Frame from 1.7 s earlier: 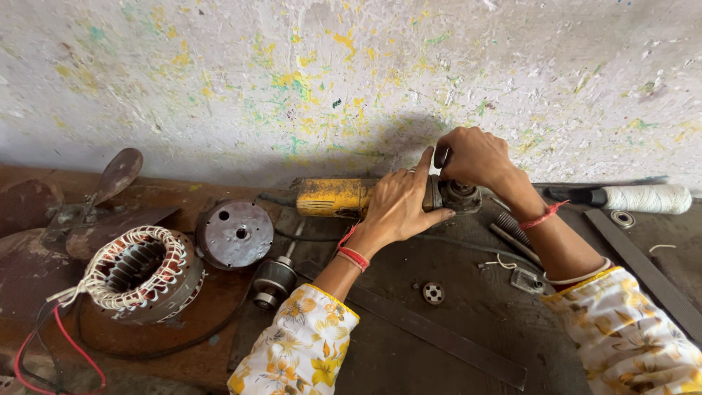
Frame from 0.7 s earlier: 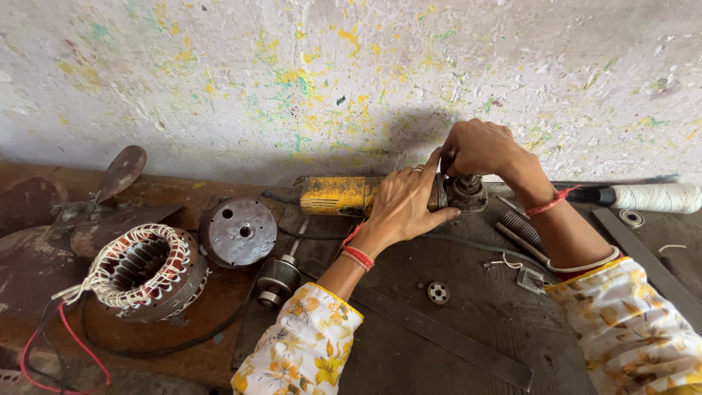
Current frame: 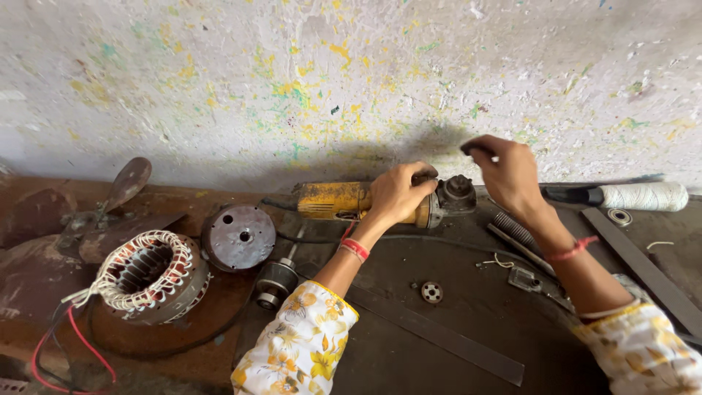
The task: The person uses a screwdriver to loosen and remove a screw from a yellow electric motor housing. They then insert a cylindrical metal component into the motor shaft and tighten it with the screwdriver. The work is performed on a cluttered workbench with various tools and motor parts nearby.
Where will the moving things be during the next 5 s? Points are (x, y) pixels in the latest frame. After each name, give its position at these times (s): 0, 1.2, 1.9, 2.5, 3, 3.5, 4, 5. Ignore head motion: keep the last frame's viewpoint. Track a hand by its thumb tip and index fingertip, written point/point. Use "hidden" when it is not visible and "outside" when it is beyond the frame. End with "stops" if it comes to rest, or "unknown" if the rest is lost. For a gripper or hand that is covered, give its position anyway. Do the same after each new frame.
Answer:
green-handled screwdriver: hidden (566, 245) (566, 245) (563, 247) (541, 175) (474, 141) (473, 141) (466, 144)
left hand: (437, 184)/(431, 173) (441, 181)/(438, 173) (446, 167)/(441, 157) (439, 176)/(430, 185) (448, 208)/(429, 171) (432, 183)/(439, 181) (433, 191)/(439, 191) (449, 195)/(439, 184)
right hand: (474, 153)/(467, 147) (489, 191)/(484, 178) (514, 185)/(515, 184) (565, 250)/(564, 240) (561, 172)/(563, 157) (474, 108)/(474, 90) (475, 111)/(480, 86) (439, 130)/(450, 95)

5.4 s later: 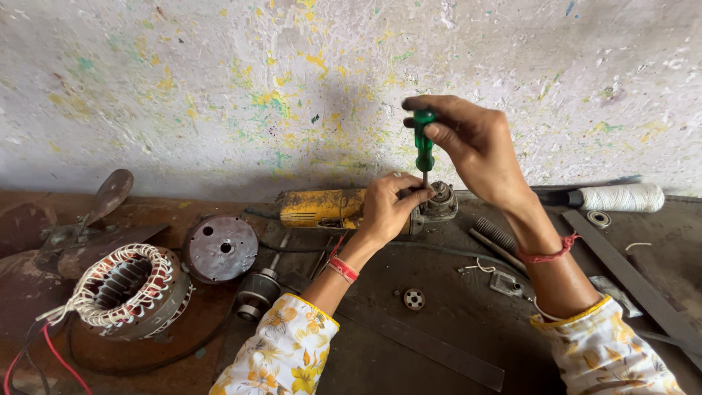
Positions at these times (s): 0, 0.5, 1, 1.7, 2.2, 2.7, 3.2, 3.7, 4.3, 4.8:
green-handled screwdriver: (424, 154) (422, 147) (421, 154) (428, 150) (423, 154) (420, 156) (421, 150) (427, 152) (442, 150) (481, 140)
left hand: (431, 195)/(427, 190) (433, 196)/(433, 189) (433, 199)/(434, 192) (433, 199)/(436, 192) (433, 201)/(435, 195) (433, 201)/(435, 195) (433, 201)/(435, 195) (435, 201)/(436, 193) (434, 201)/(434, 192) (431, 212)/(437, 186)
right hand: (423, 131)/(410, 100) (421, 132)/(412, 102) (420, 134)/(412, 104) (427, 127)/(424, 99) (420, 134)/(412, 99) (421, 141)/(406, 101) (416, 138)/(415, 101) (412, 133)/(439, 98) (424, 126)/(443, 95) (482, 119)/(485, 78)

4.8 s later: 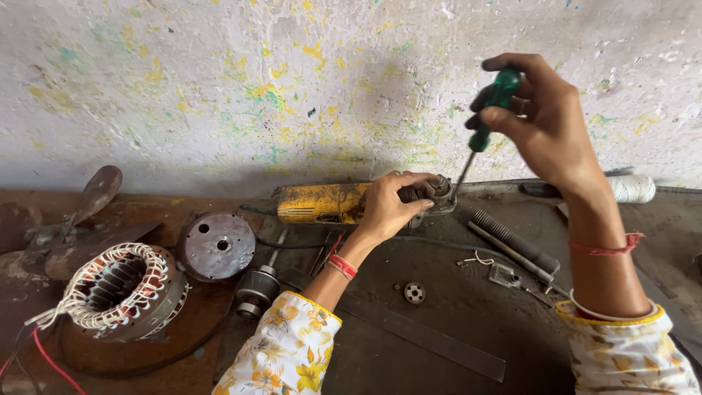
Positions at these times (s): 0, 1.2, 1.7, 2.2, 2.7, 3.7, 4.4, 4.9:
green-handled screwdriver: (483, 132) (476, 139) (480, 141) (473, 140) (455, 140) (446, 119) (462, 140) (465, 136)
left hand: (430, 206)/(435, 180) (430, 204)/(433, 188) (429, 203)/(433, 187) (432, 202)/(435, 188) (462, 163)/(459, 152) (462, 157)/(452, 138) (461, 168)/(466, 159) (468, 163)/(472, 159)
right hand: (482, 110)/(485, 67) (477, 102)/(485, 81) (475, 97)/(489, 84) (476, 105)/(463, 77) (453, 112)/(434, 86) (440, 131)/(435, 92) (452, 125)/(445, 80) (460, 121)/(450, 84)

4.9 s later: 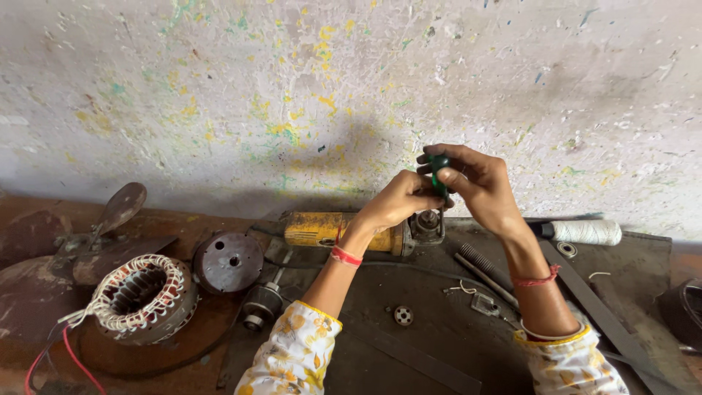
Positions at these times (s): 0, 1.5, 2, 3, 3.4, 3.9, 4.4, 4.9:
green-handled screwdriver: (441, 183) (449, 179) (455, 184) (456, 184) (453, 187) (450, 184) stops
right hand: (436, 173)/(430, 146) (442, 174)/(447, 136) (439, 173)/(444, 143) (457, 166)/(455, 142) (443, 170)/(455, 146) (449, 174)/(451, 145) (454, 171)/(457, 141) (445, 177)/(450, 145)

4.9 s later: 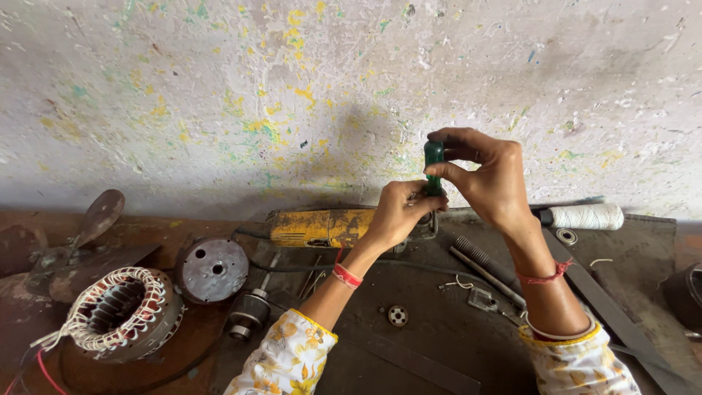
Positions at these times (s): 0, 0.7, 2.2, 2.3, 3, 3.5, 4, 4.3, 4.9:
green-handled screwdriver: (434, 180) (439, 176) (436, 177) (438, 178) (464, 154) (461, 154) (458, 155) (449, 160) (450, 171)
left hand: (442, 202)/(443, 202) (440, 195)/(443, 193) (439, 197)/(445, 201) (439, 199)/(444, 200) (429, 208)/(433, 191) (427, 209)/(434, 187) (427, 210)/(433, 188) (433, 208)/(438, 171) (432, 210)/(451, 190)
right hand: (432, 172)/(435, 138) (430, 168)/(439, 128) (436, 162)/(431, 126) (438, 168)/(431, 128) (476, 137)/(481, 99) (473, 137)/(478, 100) (467, 140)/(473, 103) (435, 152)/(462, 111) (437, 147)/(443, 121)

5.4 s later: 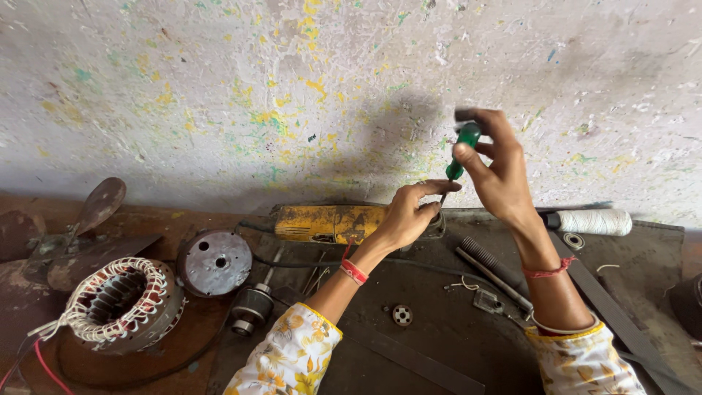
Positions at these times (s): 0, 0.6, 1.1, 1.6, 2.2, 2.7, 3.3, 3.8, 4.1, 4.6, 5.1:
left hand: (436, 207)/(456, 189) (435, 206)/(454, 189) (433, 204)/(451, 191) (434, 207)/(452, 194) (434, 208)/(452, 194) (432, 209)/(452, 195) (432, 211)/(450, 195) (430, 212)/(449, 197) stops
right hand: (451, 149)/(464, 115) (451, 155)/(452, 109) (465, 144)/(456, 113) (440, 156)/(464, 117) (457, 153)/(462, 114) (452, 153)/(456, 115) (449, 153)/(455, 110) (453, 148)/(461, 97) (451, 149)/(459, 110) (451, 155)/(462, 114) (457, 155)/(458, 114)

